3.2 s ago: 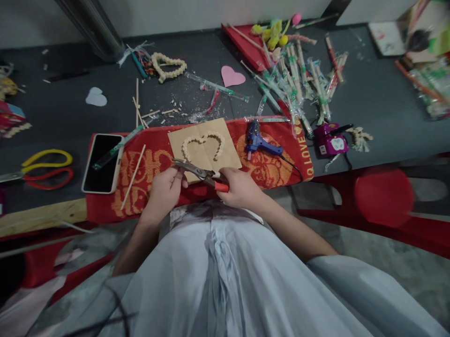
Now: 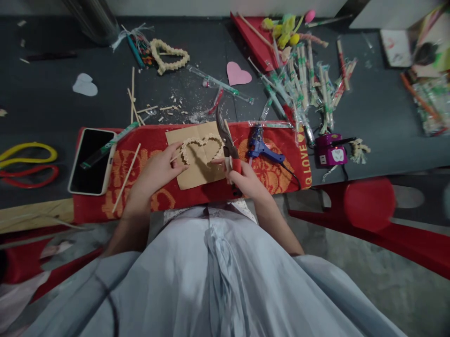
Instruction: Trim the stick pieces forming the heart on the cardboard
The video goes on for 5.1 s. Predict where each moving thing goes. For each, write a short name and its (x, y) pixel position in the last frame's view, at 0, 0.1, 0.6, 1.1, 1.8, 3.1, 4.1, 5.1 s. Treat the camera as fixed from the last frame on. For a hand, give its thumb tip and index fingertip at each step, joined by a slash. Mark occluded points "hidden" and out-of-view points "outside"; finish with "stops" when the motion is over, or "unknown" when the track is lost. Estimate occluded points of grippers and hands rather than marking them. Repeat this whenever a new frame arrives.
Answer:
red-handled snips: (231, 150) (231, 149) (231, 150) (234, 147) (248, 141) (225, 162) (237, 191) (225, 196)
short wooden stick piece: (176, 157) (176, 157) (177, 157) (177, 157) (177, 158) (204, 184) (200, 168) (198, 174)
left hand: (187, 167)/(183, 144) (187, 166)/(183, 144) (188, 166)/(183, 143) (188, 166)/(184, 143) (188, 166)/(183, 144) (216, 184)/(216, 180) (205, 176)/(209, 178) (201, 179)/(208, 173)
right hand: (228, 174)/(215, 166) (229, 175)/(215, 167) (228, 174)/(215, 169) (231, 174)/(229, 173) (239, 164)/(234, 159) (226, 185)/(232, 181) (242, 202)/(237, 199) (234, 204)/(232, 207)

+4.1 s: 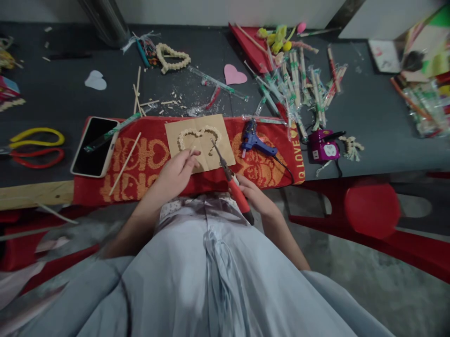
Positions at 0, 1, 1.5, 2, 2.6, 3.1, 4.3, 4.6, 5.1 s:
red-handled snips: (229, 178) (216, 180) (214, 180) (213, 181) (207, 184) (204, 179) (198, 181) stops
short wooden stick piece: (193, 152) (192, 159) (191, 160) (189, 162) (181, 169) (179, 165) (169, 165) stops
left hand: (197, 158)/(201, 164) (193, 163)/(202, 160) (192, 162)/(201, 161) (194, 163)/(200, 166) (193, 166)/(192, 174) (179, 166)/(181, 174) (170, 169)/(165, 187) (168, 168)/(170, 172) (167, 172)/(166, 181)
right hand: (233, 188)/(229, 186) (224, 186)/(223, 192) (223, 191)/(220, 192) (221, 194)/(217, 193) (213, 201)/(216, 194) (213, 196)/(215, 191) (207, 196)/(210, 191) (206, 194)/(209, 188) (208, 195)/(208, 183)

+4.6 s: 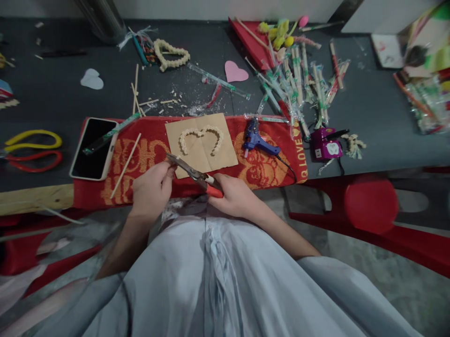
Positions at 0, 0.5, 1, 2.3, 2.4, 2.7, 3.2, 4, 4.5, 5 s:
red-handled snips: (201, 180) (202, 180) (201, 180) (201, 180) (201, 180) (200, 181) (202, 180) (188, 149) (178, 140) (180, 139)
short wooden stick piece: (171, 163) (171, 164) (170, 166) (171, 166) (171, 166) (173, 166) (172, 167) (154, 134) (139, 126) (143, 126)
left hand: (170, 170)/(172, 174) (169, 174)/(168, 183) (169, 174)/(170, 183) (170, 174)/(172, 181) (171, 174)/(172, 182) (173, 173)/(171, 183) (170, 174)/(167, 184) (160, 138)/(160, 149) (152, 127)/(154, 134) (153, 128)/(154, 138)
right hand: (210, 195)/(212, 189) (211, 197)/(211, 185) (212, 197)/(212, 186) (211, 198)/(208, 180) (211, 197)/(209, 181) (212, 196)/(213, 185) (212, 196)/(210, 181) (199, 166)/(204, 161) (192, 155)/(194, 146) (195, 156)/(198, 148)

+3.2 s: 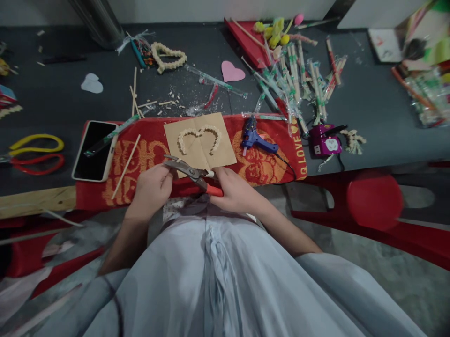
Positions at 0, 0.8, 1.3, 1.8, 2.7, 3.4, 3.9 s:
red-handled snips: (200, 179) (186, 148) (176, 140) (179, 139) (178, 140) (175, 140) (175, 136)
short wooden stick piece: (171, 167) (153, 134) (138, 127) (141, 128) (143, 128) (140, 129) (144, 125)
left hand: (169, 173)/(166, 183) (158, 139)/(159, 149) (150, 128)/(153, 135) (152, 129)/(153, 139) (150, 130)/(150, 142) (151, 129)/(152, 134) (145, 134)/(143, 145)
right hand: (211, 195)/(209, 180) (198, 165)/(202, 160) (190, 155)/(193, 146) (193, 155)/(196, 148) (192, 155)/(195, 149) (189, 155)/(193, 146) (188, 152)/(191, 143)

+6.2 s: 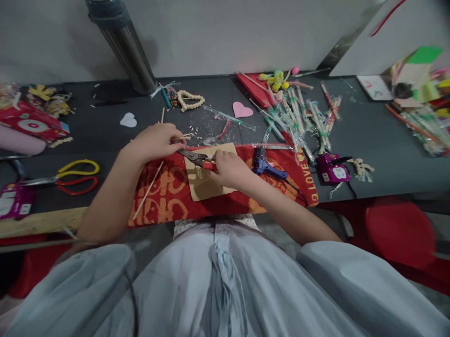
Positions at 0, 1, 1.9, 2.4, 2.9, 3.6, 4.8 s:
red-handled snips: (200, 161) (213, 156) (210, 168) (209, 177) stops
short wooden stick piece: (180, 139) (194, 165) (197, 165) (187, 157) (187, 160) (187, 161) (183, 164)
left hand: (182, 146)/(182, 147) (203, 162)/(197, 175) (206, 165)/(199, 181) (189, 160)/(192, 164) (188, 163)/(191, 169) (190, 161)/(194, 169) (187, 166)/(193, 171)
right hand: (209, 170)/(216, 162) (216, 170)/(222, 167) (217, 176)/(219, 175) (212, 186)/(218, 185) (218, 176)/(219, 186) (211, 190)/(219, 190) (218, 195)/(221, 186)

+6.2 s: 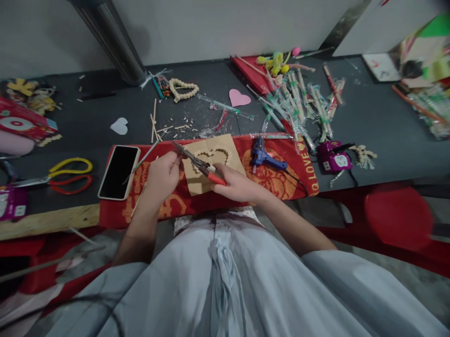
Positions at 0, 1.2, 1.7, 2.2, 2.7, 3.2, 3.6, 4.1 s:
left hand: (180, 159)/(183, 167) (178, 163)/(175, 173) (178, 163)/(176, 172) (186, 159)/(188, 165) (180, 158)/(182, 161) (183, 159)/(177, 171) (181, 159)/(180, 169) (182, 157)/(181, 170)

